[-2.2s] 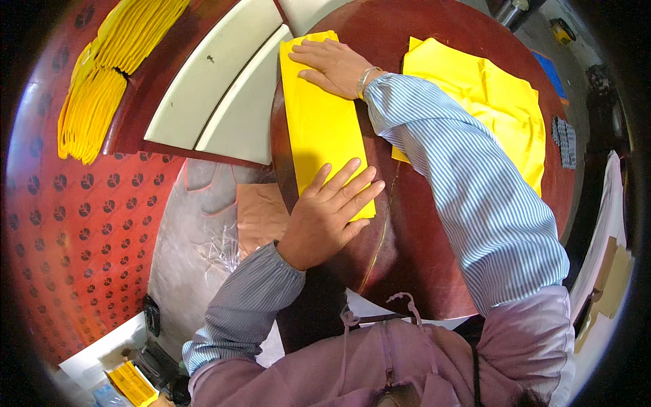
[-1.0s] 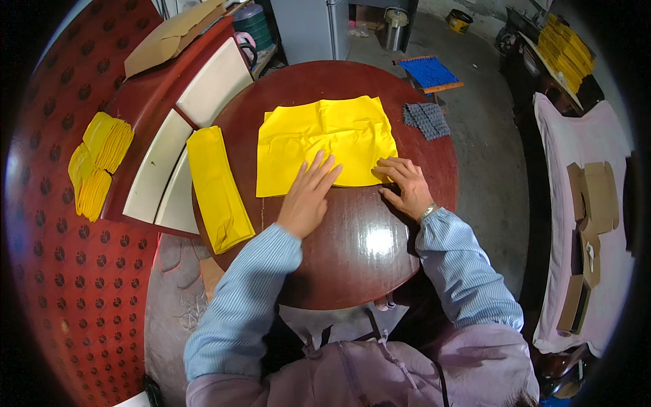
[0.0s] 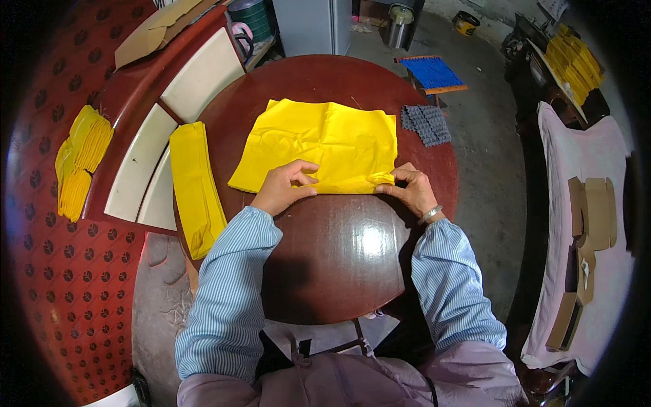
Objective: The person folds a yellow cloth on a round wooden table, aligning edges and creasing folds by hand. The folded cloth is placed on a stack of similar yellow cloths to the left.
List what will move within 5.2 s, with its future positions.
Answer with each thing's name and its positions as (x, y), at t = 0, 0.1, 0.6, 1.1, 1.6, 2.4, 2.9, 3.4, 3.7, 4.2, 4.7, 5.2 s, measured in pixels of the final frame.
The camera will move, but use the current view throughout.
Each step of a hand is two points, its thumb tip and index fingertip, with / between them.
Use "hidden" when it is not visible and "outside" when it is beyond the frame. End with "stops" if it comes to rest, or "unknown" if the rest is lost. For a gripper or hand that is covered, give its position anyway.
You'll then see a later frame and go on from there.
wide yellow cloth sheets: (320, 147) (322, 149) (323, 157) (325, 164) (330, 193) (326, 190) stops
left hand: (313, 191)/(315, 168) (313, 195)/(316, 172) (319, 204)/(321, 178) (342, 223)/(350, 204) (337, 255)/(339, 241) (364, 266)/(366, 236) (357, 266)/(360, 255) (360, 255)/(360, 246) (361, 256)/(360, 249) (359, 257)/(360, 251) (361, 254)/(361, 248) (361, 260)/(362, 249)
right hand: (380, 189)/(381, 175) (382, 191)/(382, 180) (393, 197)/(388, 188) (426, 131)/(431, 119) (405, 247)/(394, 221) (382, 263)/(380, 253) (381, 262)/(382, 255) (382, 262)/(385, 255) stops

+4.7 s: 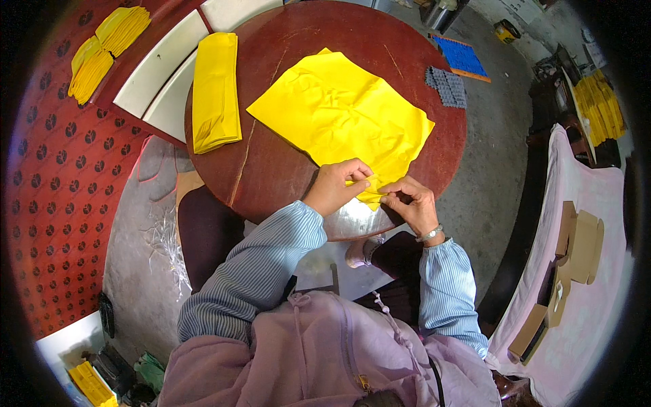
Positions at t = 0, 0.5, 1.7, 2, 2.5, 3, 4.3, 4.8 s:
left hand: (365, 184)/(365, 178) (364, 189)/(367, 179) (361, 198)/(372, 175) (361, 198)/(372, 175) (364, 195)/(371, 177) (363, 194)/(370, 182) (361, 187)/(371, 175) (366, 186)/(371, 173)
right hand: (382, 199)/(386, 192) (383, 199)/(389, 192) (383, 199)/(389, 193) (384, 200)/(390, 193) (384, 197)/(390, 192) (447, 109)/(453, 97) (384, 200)/(389, 194) (382, 200)/(390, 194)

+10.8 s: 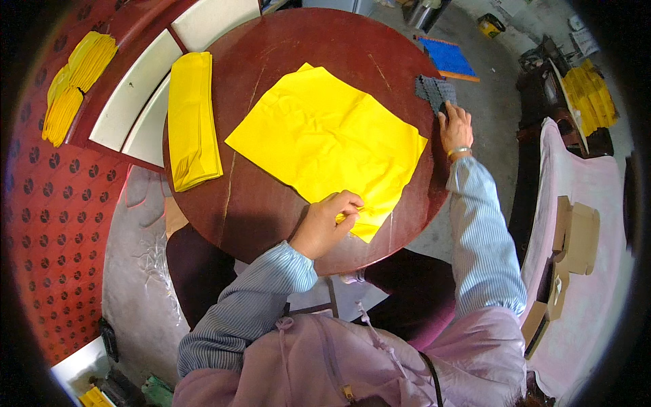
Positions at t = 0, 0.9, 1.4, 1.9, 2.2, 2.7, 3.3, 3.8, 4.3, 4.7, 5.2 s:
left hand: (352, 217)/(353, 212) (354, 210)/(358, 204) (349, 219)/(360, 213) (355, 225)/(361, 214) (358, 223)/(360, 214) (357, 215)/(358, 206) (357, 217)/(358, 199) (356, 216)/(357, 202) stops
right hand: (441, 112)/(445, 104) (377, 227)/(379, 219) (375, 225)/(380, 217) (376, 224)/(380, 218) (376, 225)/(380, 216) (377, 223)/(381, 210) (374, 210)/(377, 196) (374, 213)/(372, 203) (376, 215)/(373, 204) (375, 213)/(372, 207) (375, 210)/(378, 209)

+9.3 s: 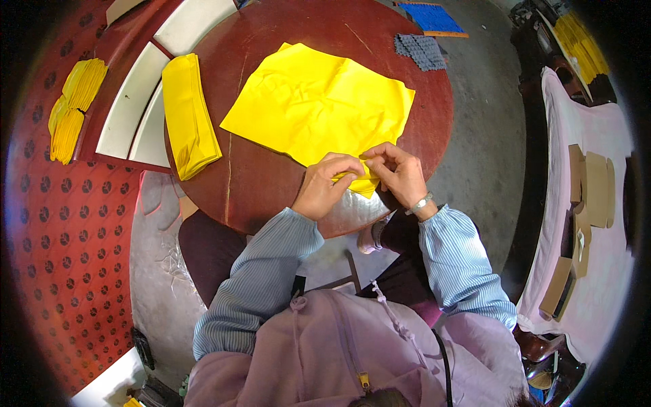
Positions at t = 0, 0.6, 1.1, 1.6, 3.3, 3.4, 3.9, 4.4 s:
right hand: (371, 162)/(369, 155) (427, 72)/(430, 61) (414, 138)/(413, 134) (380, 185)/(378, 176) (379, 178)/(383, 174) stops

